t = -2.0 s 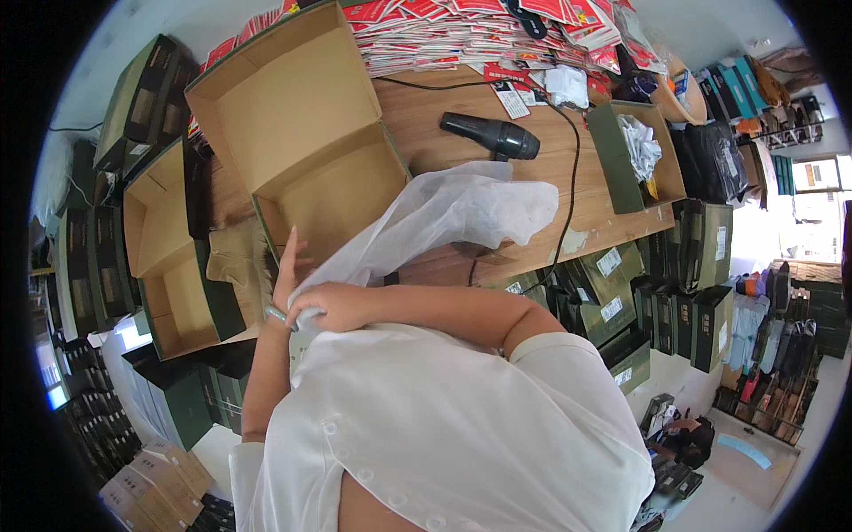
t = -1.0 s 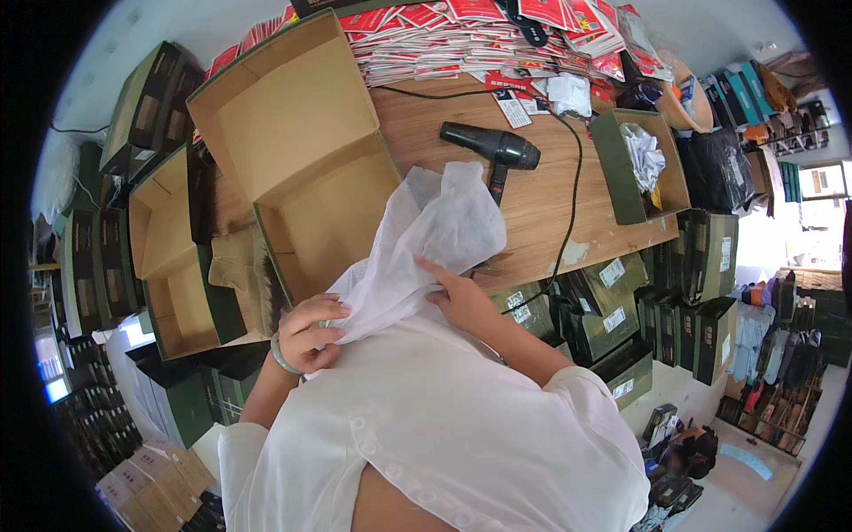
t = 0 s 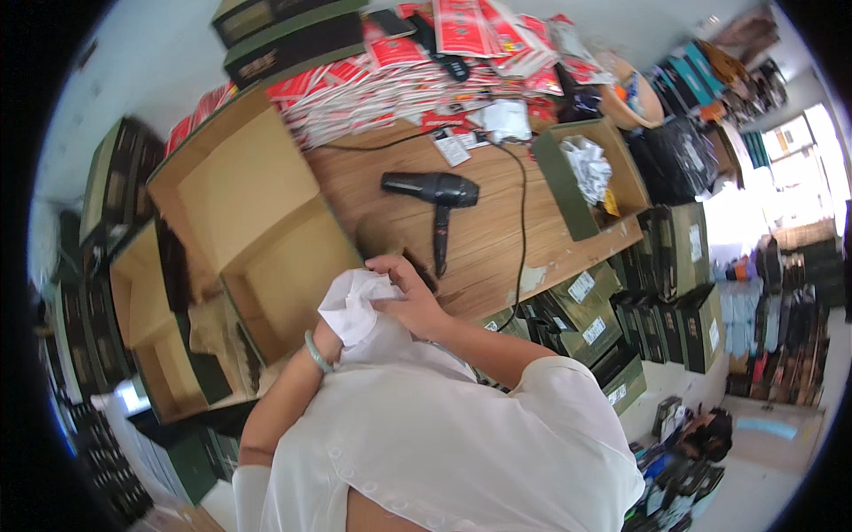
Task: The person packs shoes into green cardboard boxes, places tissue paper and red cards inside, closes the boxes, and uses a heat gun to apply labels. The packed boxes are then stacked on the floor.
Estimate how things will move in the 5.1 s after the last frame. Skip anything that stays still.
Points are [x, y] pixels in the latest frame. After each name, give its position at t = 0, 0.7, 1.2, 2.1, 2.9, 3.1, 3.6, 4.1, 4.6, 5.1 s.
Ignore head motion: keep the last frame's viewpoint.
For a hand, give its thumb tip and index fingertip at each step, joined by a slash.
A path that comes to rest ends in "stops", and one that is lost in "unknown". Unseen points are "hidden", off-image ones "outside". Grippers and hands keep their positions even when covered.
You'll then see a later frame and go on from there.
white tissue sheet: [362, 309] [623, 185] [600, 188] stops
crumpled white tissue: hidden hidden hidden hidden hidden hidden hidden hidden [159, 272] [123, 320]
open green shoebox: [157, 332] [157, 332] [157, 332] [169, 324] [170, 327] [180, 314] [201, 312] [192, 310] [194, 313] [181, 311]
left hand: [379, 302]/[382, 282] [404, 307]/[409, 285] [326, 330]/[323, 316] [165, 380]/[156, 382] [176, 392]/[169, 382] [179, 380]/[176, 372] [150, 271]/[141, 258] [136, 254]/[136, 252] [51, 260]/[49, 258] unknown
right hand: [376, 307]/[371, 285] [612, 196]/[621, 192] [606, 203]/[610, 204] [256, 325]/[250, 306] [233, 347]/[225, 326] [243, 343]/[236, 320] [256, 350]/[252, 331] [244, 354]/[241, 334] [251, 353]/[245, 333] [230, 349]/[226, 325]

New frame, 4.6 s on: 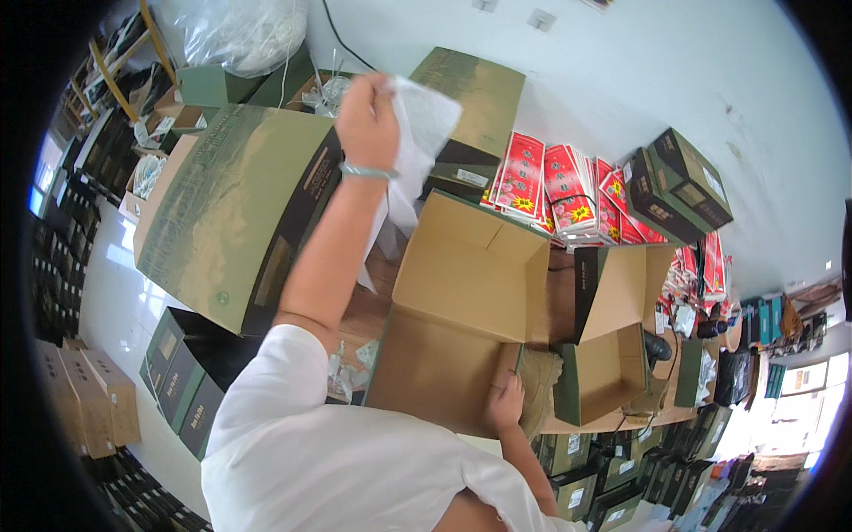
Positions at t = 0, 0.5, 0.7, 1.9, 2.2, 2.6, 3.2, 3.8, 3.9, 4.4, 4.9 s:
long white tissue sheet: [415, 146] [387, 176] outside [620, 426] [652, 417] [674, 367] [662, 296] [637, 314] [635, 321] [623, 326] [610, 333]
crumpled white tissue: [390, 233] [360, 263] [383, 266] stops
open green shoebox: [612, 330] [612, 330] [612, 330] [612, 330] [612, 330] [612, 330] [612, 330] [591, 323] [591, 326] [600, 332] [604, 346]
right hand: [502, 392]/[508, 374] [485, 380]/[499, 359] [495, 412]/[525, 380] [642, 460]/[630, 458] [645, 440]/[643, 439] [638, 374]/[626, 379] [629, 385]/[639, 376] [615, 390]/[614, 370] [609, 395]/[609, 374] [598, 397]/[600, 379] [596, 408]/[590, 397]

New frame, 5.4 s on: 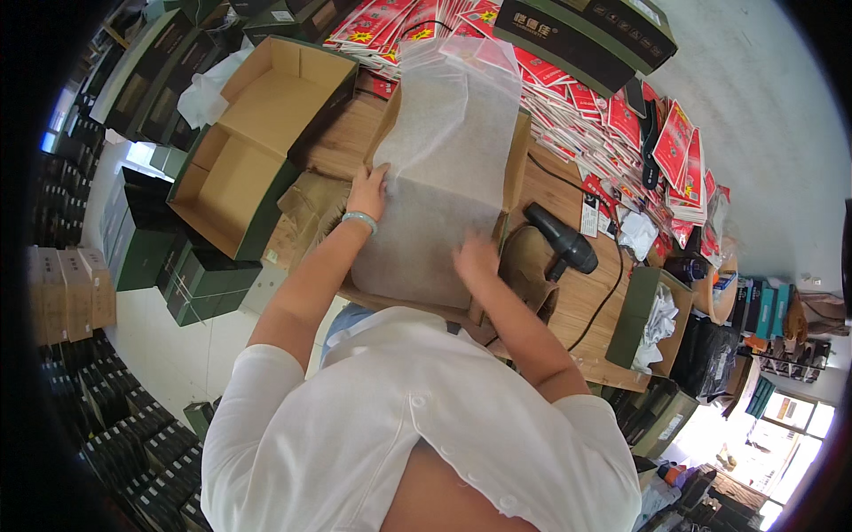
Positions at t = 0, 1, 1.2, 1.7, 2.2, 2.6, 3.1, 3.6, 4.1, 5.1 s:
long white tissue sheet: [439, 173] [440, 185] stops
tan suede boot: [528, 273] [528, 273] [528, 273] [528, 273] [528, 273] [528, 273] [528, 280] [515, 275] [426, 264] [425, 263]
small brown cardboard insert: hidden hidden hidden hidden hidden hidden hidden [471, 310] [471, 310] [444, 286]
left hand: [380, 186]/[388, 165] [382, 273]/[398, 243] [378, 278]/[394, 252] [390, 239]/[391, 214] [395, 219]/[385, 190] [374, 264]/[371, 233] [369, 270]/[371, 251] [352, 246]/[351, 230] [381, 254]/[374, 247] [405, 282]/[392, 254]
right hand: [450, 256]/[464, 247] [430, 293]/[435, 253] [426, 301]/[433, 262] [447, 252]/[461, 229] [458, 246]/[467, 218] [512, 331]/[549, 339] [532, 307]/[546, 307] [557, 288]/[573, 267] [453, 238]/[450, 235] [442, 284]/[466, 251]

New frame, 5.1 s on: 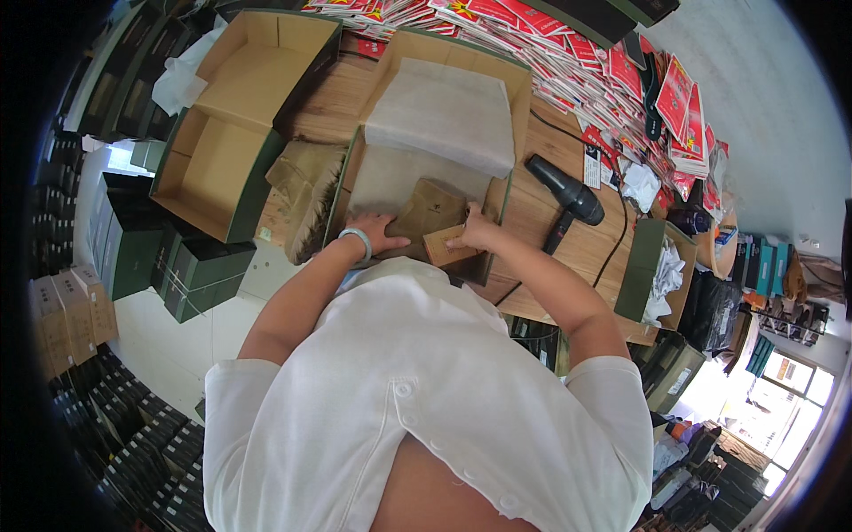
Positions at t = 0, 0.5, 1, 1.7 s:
small brown cardboard insert: [450, 245] [467, 176] [461, 175] [455, 174]
left hand: [408, 244]/[391, 217] [408, 243]/[391, 218] [409, 242]/[392, 216] [316, 221]/[286, 195]
right hand: [446, 243]/[468, 208] [479, 187]/[476, 185] [475, 178]/[480, 183] [437, 199]/[451, 184]

